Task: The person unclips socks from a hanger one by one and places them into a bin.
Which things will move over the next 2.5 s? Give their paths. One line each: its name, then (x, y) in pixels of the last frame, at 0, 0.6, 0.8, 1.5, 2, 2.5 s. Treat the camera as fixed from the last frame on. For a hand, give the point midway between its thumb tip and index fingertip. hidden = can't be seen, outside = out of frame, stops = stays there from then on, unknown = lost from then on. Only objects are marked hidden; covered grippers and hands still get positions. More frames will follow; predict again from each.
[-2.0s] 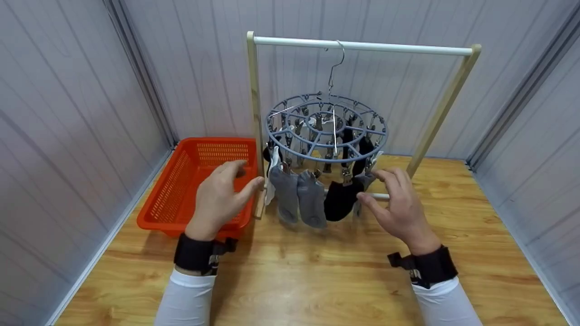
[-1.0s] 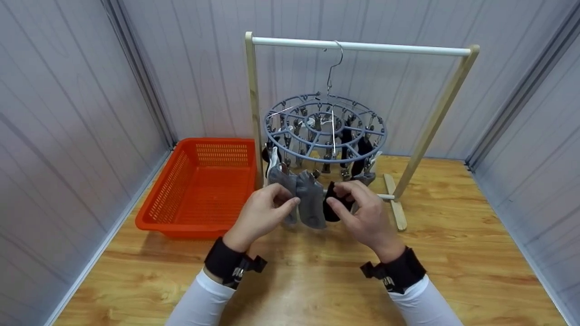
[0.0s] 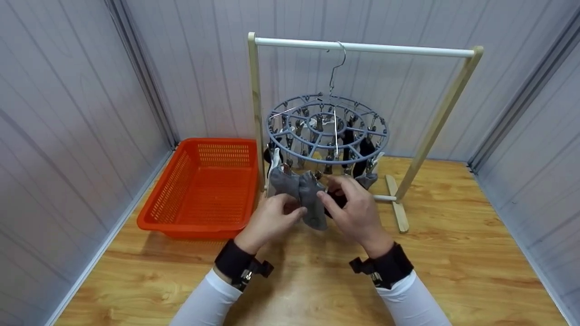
gray sock: (312, 202) (313, 203) (314, 203) (313, 207) (314, 212) (314, 214)
left hand: (300, 205) (303, 209) (303, 208) (306, 211) stops

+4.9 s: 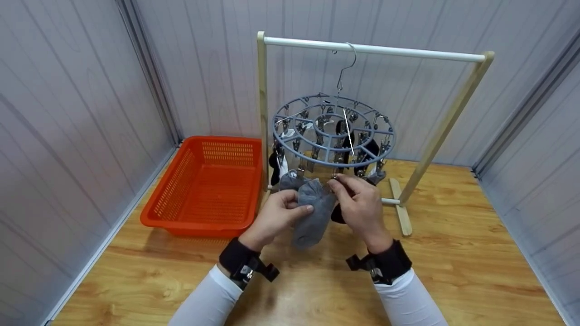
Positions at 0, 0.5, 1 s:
gray sock: (314, 215) (306, 218) (291, 220)
left hand: (307, 205) (301, 207) (288, 207)

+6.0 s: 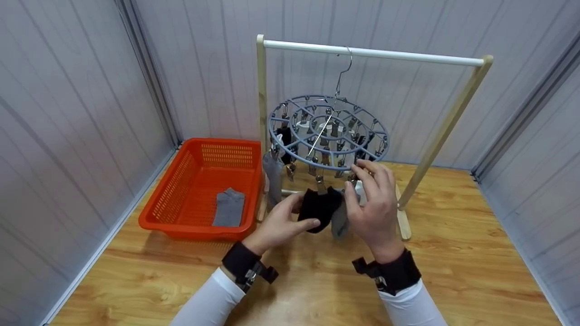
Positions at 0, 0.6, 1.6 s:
black sock: (319, 208) (313, 213) (309, 218)
right hand: (348, 172) (346, 172) (330, 181)

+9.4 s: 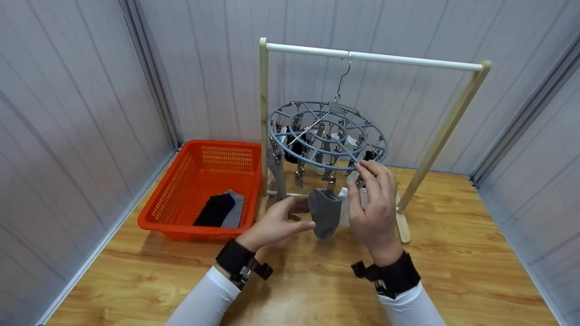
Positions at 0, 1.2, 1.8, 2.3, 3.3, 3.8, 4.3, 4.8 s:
gray sock: (324, 213) (321, 219) (314, 219) (314, 222) (316, 225) (313, 226) (307, 226) (292, 225)
left hand: (310, 208) (311, 209) (308, 207) (308, 207) (315, 212) (313, 212) (308, 213) (297, 206)
right hand: (351, 172) (345, 178) (337, 181) (331, 178) (330, 183) (330, 183) stops

